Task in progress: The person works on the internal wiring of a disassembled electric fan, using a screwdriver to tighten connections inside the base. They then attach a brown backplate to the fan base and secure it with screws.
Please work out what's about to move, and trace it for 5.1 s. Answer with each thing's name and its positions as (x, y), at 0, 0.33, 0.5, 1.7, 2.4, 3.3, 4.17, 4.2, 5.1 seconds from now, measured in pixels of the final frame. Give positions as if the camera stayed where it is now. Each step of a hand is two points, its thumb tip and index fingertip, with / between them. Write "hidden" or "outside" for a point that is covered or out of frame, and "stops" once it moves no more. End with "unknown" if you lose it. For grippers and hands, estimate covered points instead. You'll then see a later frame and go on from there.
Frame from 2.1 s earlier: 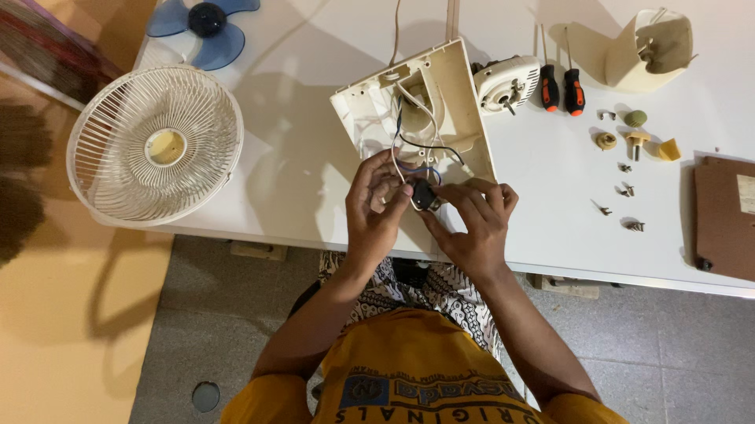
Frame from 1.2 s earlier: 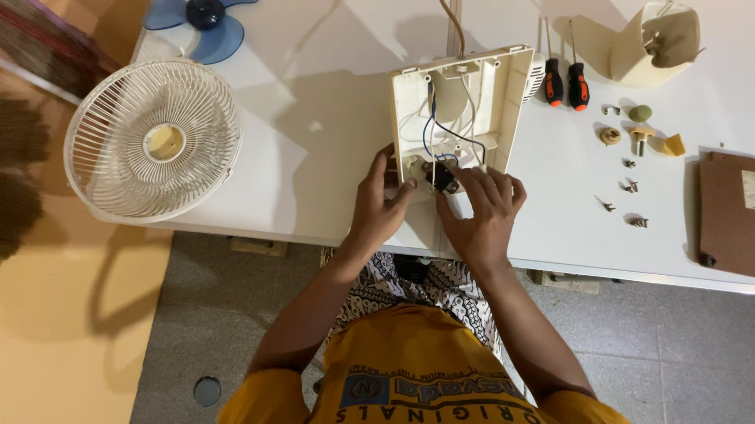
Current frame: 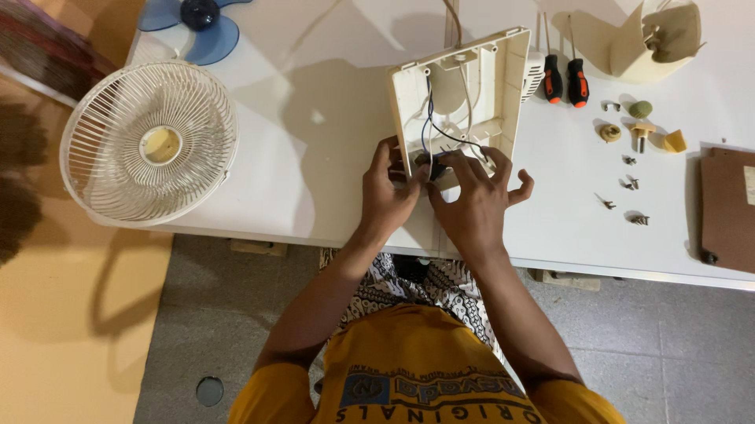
right hand: (430, 185)/(442, 161) (445, 180)/(444, 169) (453, 182)/(452, 174) (454, 192)/(443, 168) (465, 155)/(454, 136) (466, 154)/(454, 145) (446, 140)/(440, 139) (444, 142)/(439, 140) (455, 149)/(454, 141)

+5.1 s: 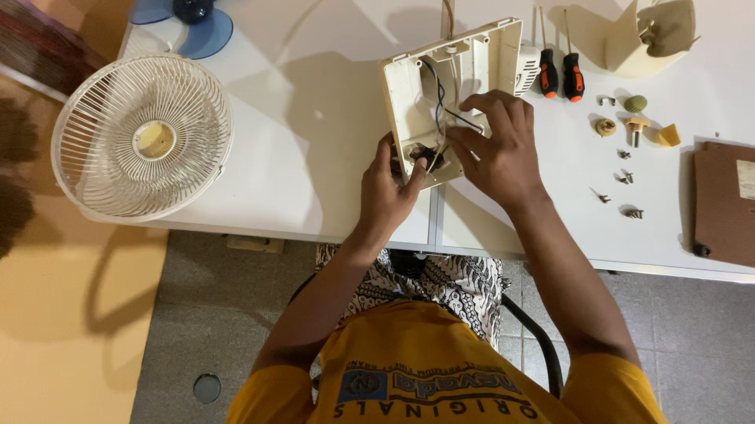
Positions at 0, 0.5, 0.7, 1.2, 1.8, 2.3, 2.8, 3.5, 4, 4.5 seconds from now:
cream plastic fan base with wiring: (451, 101) (451, 101) (452, 101) (450, 100) (440, 94) stops
black wired rotary switch: (427, 158) (427, 158) (426, 158) (427, 158) (421, 153) (417, 148) (417, 147) (418, 147) (408, 145) (408, 145)
left hand: (424, 161)/(402, 132) (425, 162)/(403, 133) (424, 162)/(402, 132) (424, 161)/(403, 132) (419, 156)/(396, 129) (432, 146)/(388, 90) (430, 146)/(428, 113) (426, 146)/(429, 110) (411, 147)/(453, 125) (410, 151)/(448, 120)
right hand: (454, 141)/(453, 133) (459, 152)/(455, 144) (441, 143)/(451, 142) (448, 142)/(453, 135) (441, 134)/(436, 96) (434, 128)/(436, 96) (450, 123)/(461, 86) (485, 122)/(489, 116) (466, 134)/(476, 119) (456, 141)/(470, 116)

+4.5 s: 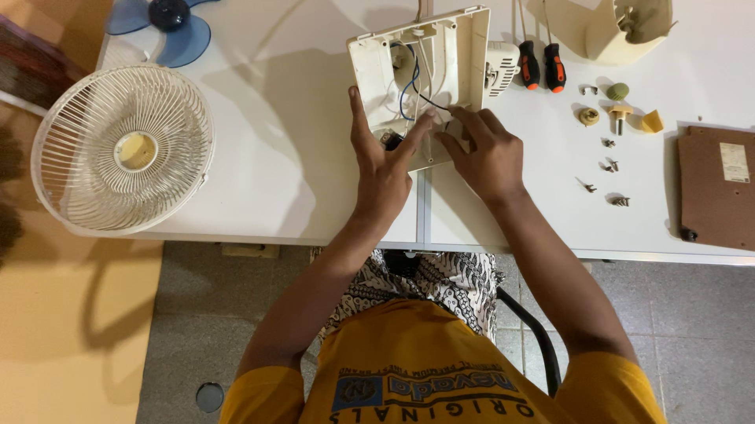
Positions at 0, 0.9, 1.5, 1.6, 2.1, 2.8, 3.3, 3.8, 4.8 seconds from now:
cream plastic fan base with wiring: (421, 87) (424, 88) (422, 92) (422, 90) (420, 93) (424, 91) (422, 94) (422, 87) (437, 88)
black wired rotary switch: (393, 141) (406, 145) (406, 147) (405, 145) (404, 144) (403, 143) (400, 144) (401, 141) (414, 148)
left hand: (395, 147)/(431, 115) (412, 143)/(411, 110) (410, 143)/(408, 104) (409, 142)/(408, 104) (408, 145)/(409, 105) (409, 143)/(405, 115) (408, 141)/(374, 110) (404, 145)/(352, 100) (589, 188)/(597, 176)
right hand: (441, 135)/(453, 110) (442, 145)/(441, 114) (426, 114)/(423, 67) (421, 113)/(423, 66) (426, 73)/(418, 36) (439, 128)/(413, 109) (442, 142)/(420, 126) (443, 140)/(418, 123) (619, 199)/(625, 183)

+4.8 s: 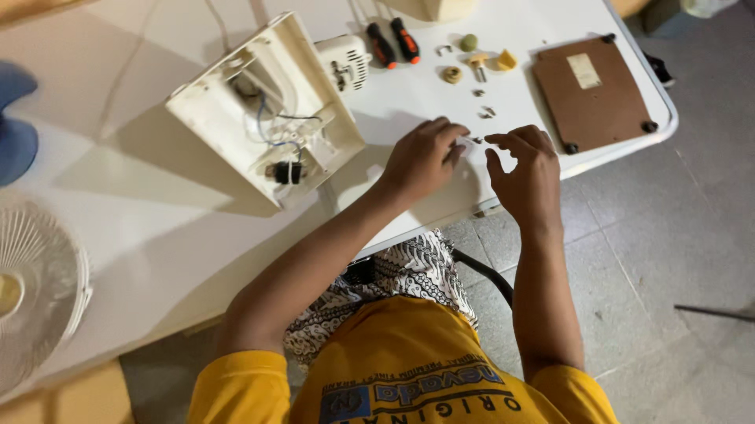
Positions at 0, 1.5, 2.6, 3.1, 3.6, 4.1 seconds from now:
small metal screw: (477, 140) (373, 159) hidden hidden hidden hidden
left hand: (464, 150)/(465, 137) (363, 171)/(367, 169) (292, 184)/(272, 164) stops
right hand: (489, 152)/(487, 136) (371, 168)/(371, 163) (310, 177)/(314, 174) stops

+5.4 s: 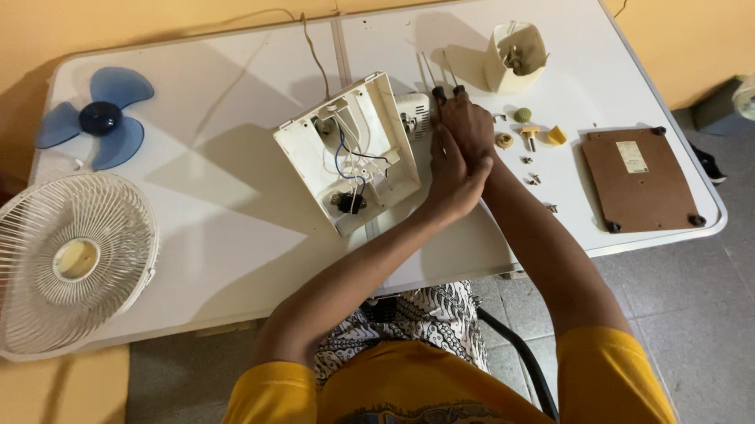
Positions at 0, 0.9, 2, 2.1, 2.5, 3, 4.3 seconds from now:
black and orange screwdriver: (439, 93) (463, 207) (457, 204) (466, 202) (452, 234) (437, 224) (433, 221)
left hand: (488, 158)/(440, 122) (458, 205)/(471, 202) (342, 217)/(335, 190) (356, 217)/(347, 191) (353, 222)/(359, 206) (357, 212)/(359, 194) (358, 214)/(361, 196)
right hand: (439, 103)/(453, 112) (472, 239)/(489, 206) (464, 219)/(469, 209) (471, 215)/(477, 202) (456, 244)/(454, 230) (443, 235)/(439, 223) (448, 231)/(454, 231)

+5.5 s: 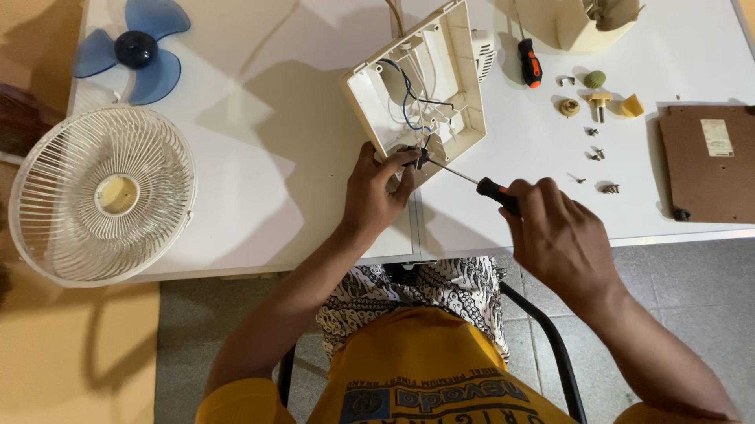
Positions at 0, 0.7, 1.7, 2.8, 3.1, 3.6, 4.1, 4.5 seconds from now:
left hand: (408, 169)/(415, 151) (406, 172)/(414, 153) (405, 172)/(413, 155) (406, 171)/(412, 154) (406, 172)/(412, 154) (407, 171)/(414, 155) (400, 168)/(400, 142) (402, 169)/(409, 148)
right hand: (505, 204)/(519, 195) (513, 199)/(532, 191) (513, 210)/(501, 192) (490, 193)/(504, 192) (485, 204)/(498, 171) (481, 194)/(490, 210) (498, 188)/(493, 176) (513, 200)/(483, 173)

